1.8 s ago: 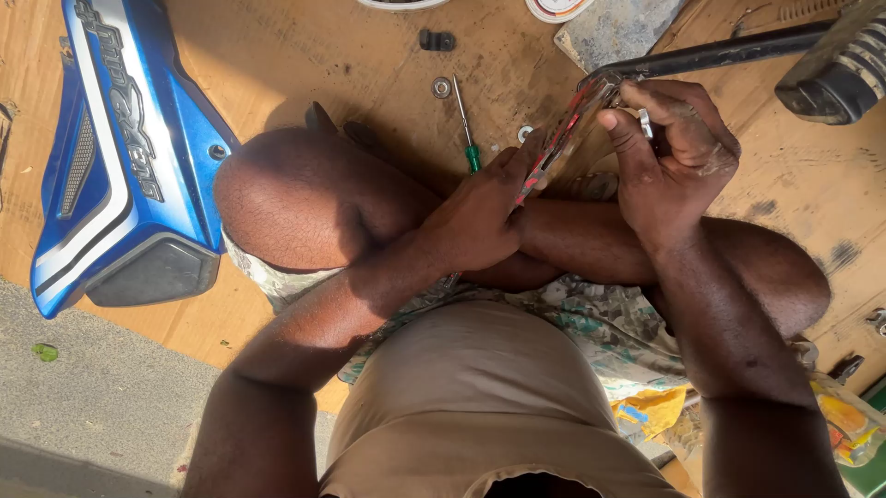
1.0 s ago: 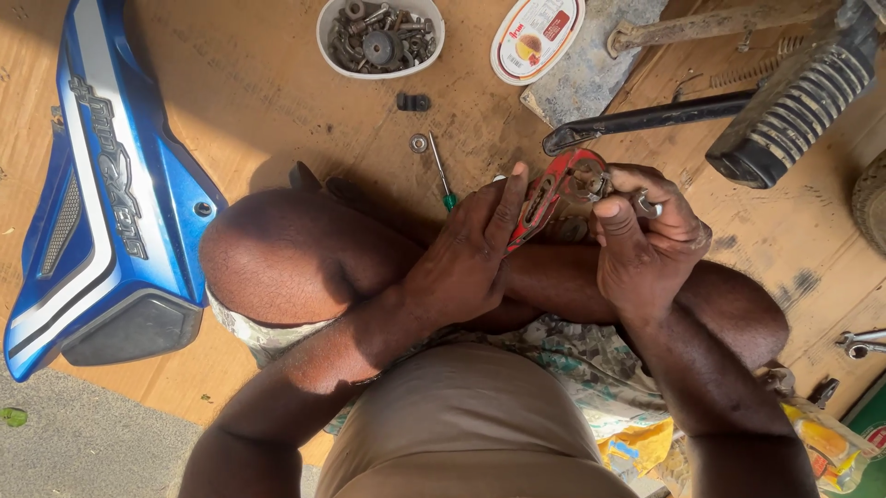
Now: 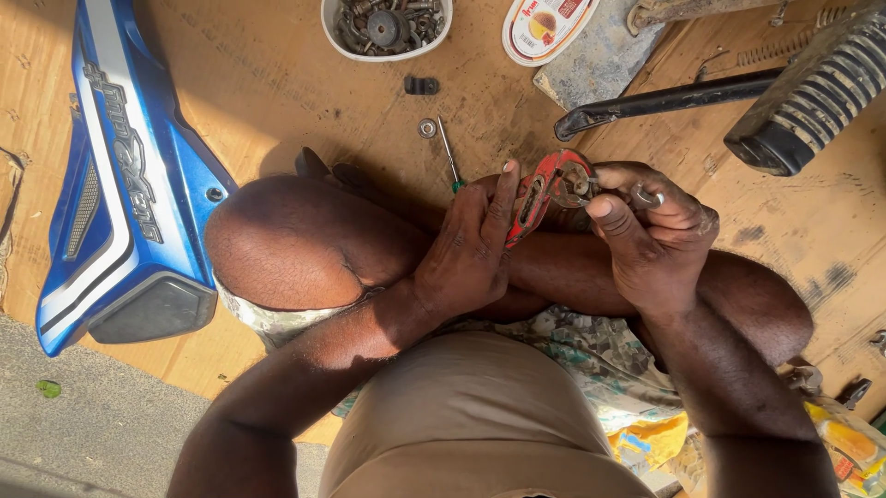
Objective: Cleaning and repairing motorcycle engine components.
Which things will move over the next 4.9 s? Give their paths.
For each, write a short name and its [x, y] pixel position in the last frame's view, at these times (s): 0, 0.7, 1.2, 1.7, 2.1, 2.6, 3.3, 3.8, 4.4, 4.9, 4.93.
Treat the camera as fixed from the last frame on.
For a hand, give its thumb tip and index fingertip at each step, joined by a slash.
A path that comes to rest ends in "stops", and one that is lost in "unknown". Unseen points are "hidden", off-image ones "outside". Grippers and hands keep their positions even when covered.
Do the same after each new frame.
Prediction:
small silver open-end wrench: [645, 198] [630, 194] [632, 187] [637, 174] [630, 174] [633, 175] [620, 181] [606, 186] [603, 188] [610, 189] [610, 189]
small round metal part with bolt: [573, 185] [562, 181] [565, 180] [570, 172] [564, 178] [565, 179] [557, 181] [554, 189] [554, 189] [548, 182] [549, 182]
left hand: [499, 242]/[506, 165] [506, 252]/[513, 173] [507, 254]/[514, 172] [508, 251]/[504, 170] [500, 253]/[500, 174] [523, 237]/[501, 180] [496, 251]/[483, 168] [490, 257]/[481, 173] [494, 253]/[493, 188] [490, 251]/[495, 175] [490, 252]/[494, 174]
right hand: [595, 202]/[599, 180] [581, 198]/[589, 178] [584, 190]/[585, 174] [588, 184]/[590, 175] [580, 185]/[586, 177] [583, 186]/[589, 184] [586, 192]/[590, 175] [574, 200]/[573, 190] [563, 198]/[564, 183] [560, 189]/[567, 177] [561, 188]/[569, 177]

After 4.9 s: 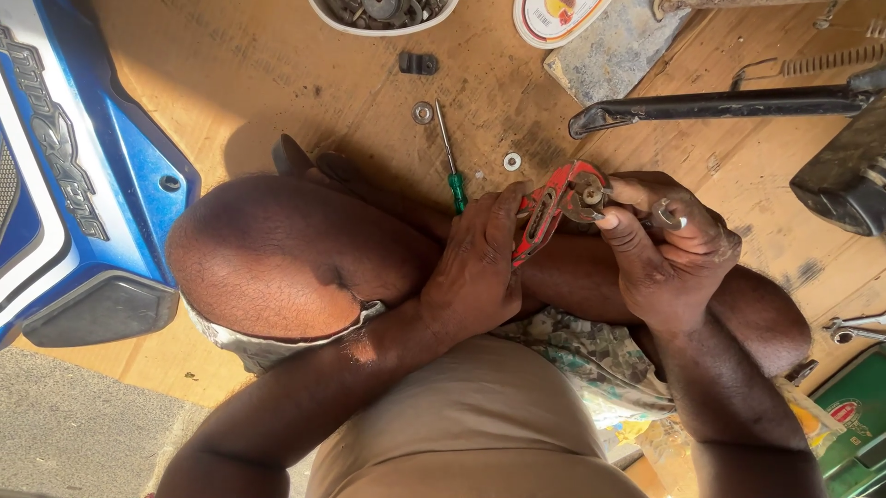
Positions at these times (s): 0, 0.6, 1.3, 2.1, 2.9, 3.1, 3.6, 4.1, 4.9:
red water pump pliers: [540, 219] [546, 222] [541, 222] [529, 198] [522, 215] [524, 218] [522, 217] [517, 205] [546, 197]
small silver open-end wrench: [664, 217] [677, 210] [675, 213] [635, 199] [625, 267] [637, 278] [652, 303] [660, 287] [586, 251]
small round metal part with bolt: [587, 196] [594, 204] [589, 206] [567, 159] [549, 189] [554, 193] [564, 212] [558, 196] [573, 190]
left hand: [507, 263]/[520, 180] [505, 271]/[521, 187] [507, 272]/[520, 197] [506, 255]/[528, 184] [506, 257]/[530, 195] [504, 259]/[535, 194] [484, 246]/[529, 189] [488, 231]/[526, 177] [541, 237]/[540, 181]
right hand: [604, 210]/[614, 197] [614, 212]/[625, 200] [611, 219]/[615, 208] [620, 221]/[605, 170] [626, 299]/[591, 239] [642, 306]/[607, 240] [658, 319]/[614, 268] [640, 308]/[616, 275] [554, 246]/[579, 199]

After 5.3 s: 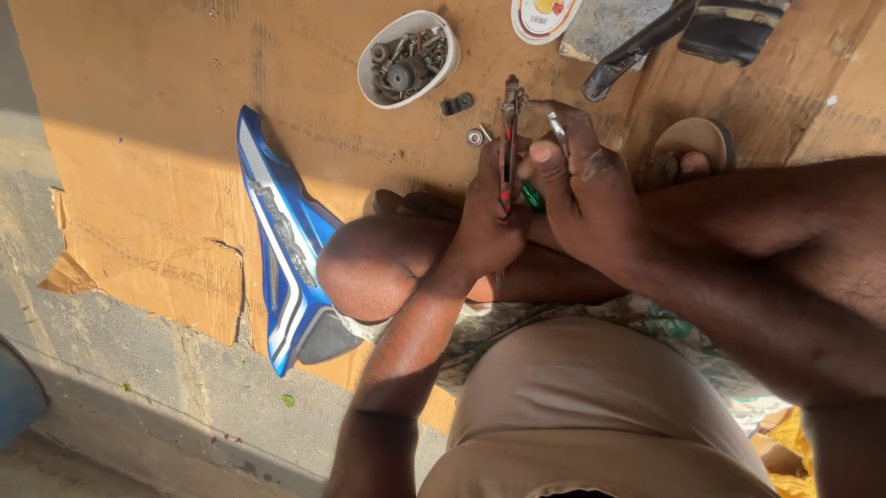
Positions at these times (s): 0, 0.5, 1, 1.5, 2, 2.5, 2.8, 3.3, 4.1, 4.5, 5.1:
red water pump pliers: [508, 152] [509, 181] [518, 200] [510, 216] [520, 246] [522, 263] [515, 268] [506, 288] [490, 321] [471, 292] [487, 186]
small silver open-end wrench: [558, 134] [534, 134] [548, 142] [546, 158] [556, 184] [571, 214] [573, 227] [563, 254] [551, 290] [519, 244] [576, 113]
small round metal part with bolt: [518, 97] [518, 112] [538, 134] [535, 152] [551, 176] [568, 209] [569, 217] [563, 244] [544, 279] [512, 236] [485, 111]
left hand: [521, 201]/[526, 149] [523, 256]/[537, 204] [510, 281]/[550, 217] [499, 300]/[539, 239] [518, 315]/[544, 265] [494, 320]/[541, 284] [485, 321]/[525, 303] [468, 341]/[515, 319] [450, 366]/[477, 348] [446, 358]/[492, 316] [506, 242]/[518, 196]
right hand: [535, 144]/[530, 115] [544, 151]/[537, 156] [562, 145]/[571, 154] [559, 165]/[563, 166] [569, 186]/[577, 192] [575, 220]/[585, 215] [590, 240]/[569, 222] [562, 263]/[561, 252] [552, 311]/[584, 298] [538, 262]/[522, 252] [531, 137]/[539, 98]

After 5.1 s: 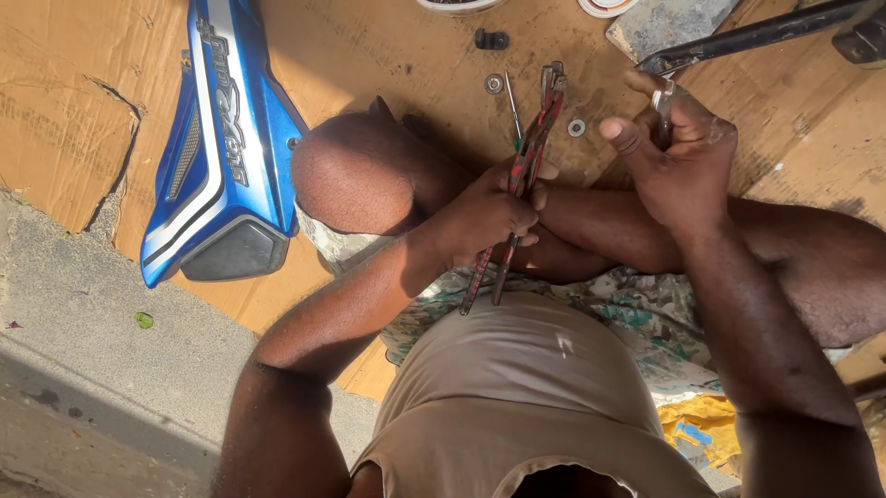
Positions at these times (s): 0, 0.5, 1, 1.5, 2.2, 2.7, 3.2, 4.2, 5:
red water pump pliers: [527, 159] [560, 159] [518, 89] [503, 1] [502, 5] [504, 16] [513, 25] [499, 32] [480, 49]
small silver open-end wrench: [662, 113] [641, 83] [616, 42] [591, 49] [661, 56] [671, 67] [683, 71] [674, 67] [674, 67]
small round metal part with bolt: [556, 80] [595, 88] hidden hidden hidden hidden hidden [708, 72] hidden
left hand: [533, 222]/[551, 178] [560, 209]/[580, 167] [541, 102]/[537, 100] [501, 40]/[483, 5] [489, 26]/outside [495, 34]/[494, 4] [501, 45]/[497, 13] [496, 54]/[494, 32] [553, 111]/[556, 105]
right hand: [608, 122]/[626, 86] [595, 96]/[603, 81] [596, 58]/[602, 49] [594, 73]/[598, 55] [671, 71]/[673, 60] [686, 78]/[691, 67] [703, 82]/[710, 71] [754, 91]/[788, 86] [675, 105]/[706, 78]

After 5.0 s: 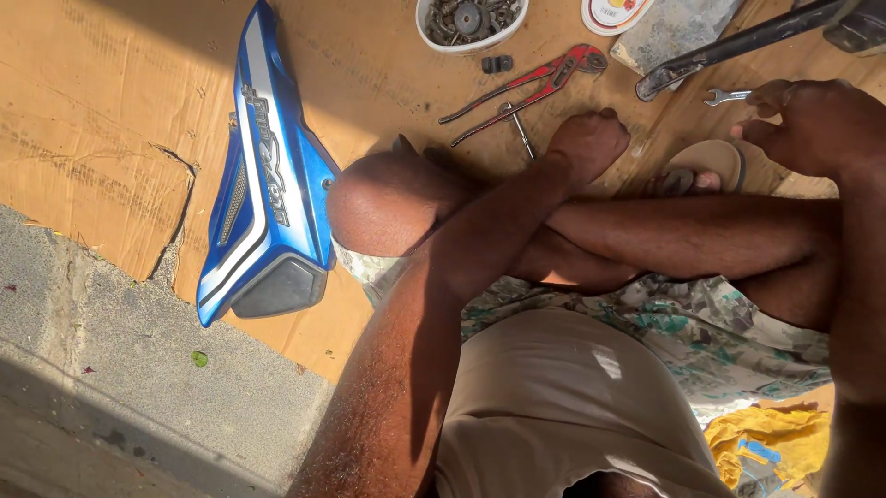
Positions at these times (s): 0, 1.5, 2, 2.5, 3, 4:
dark cylindrical metal cup: [468, 18] [554, 33] [556, 8] outside outside hidden
left hand: [602, 145]/[604, 139] [640, 132]/[638, 127] [632, 154]/[630, 156] [629, 157]/[626, 158] [651, 161]/[647, 153] [631, 40]/[620, 50]
right hand: [737, 131]/[768, 101] [565, 8]/[547, 15] [539, 15]/outside outside [655, 80]/[666, 61] outside

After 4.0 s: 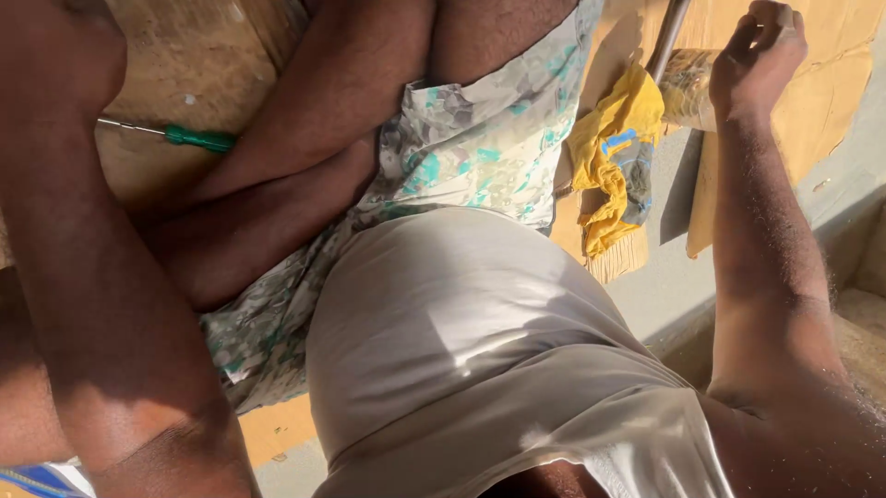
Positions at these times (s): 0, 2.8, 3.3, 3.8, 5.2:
left hand: [69, 27]/[82, 44] [193, 139]/[190, 114] [1, 176]/[25, 190] [275, 157]/[299, 132] [153, 102]/[179, 114]

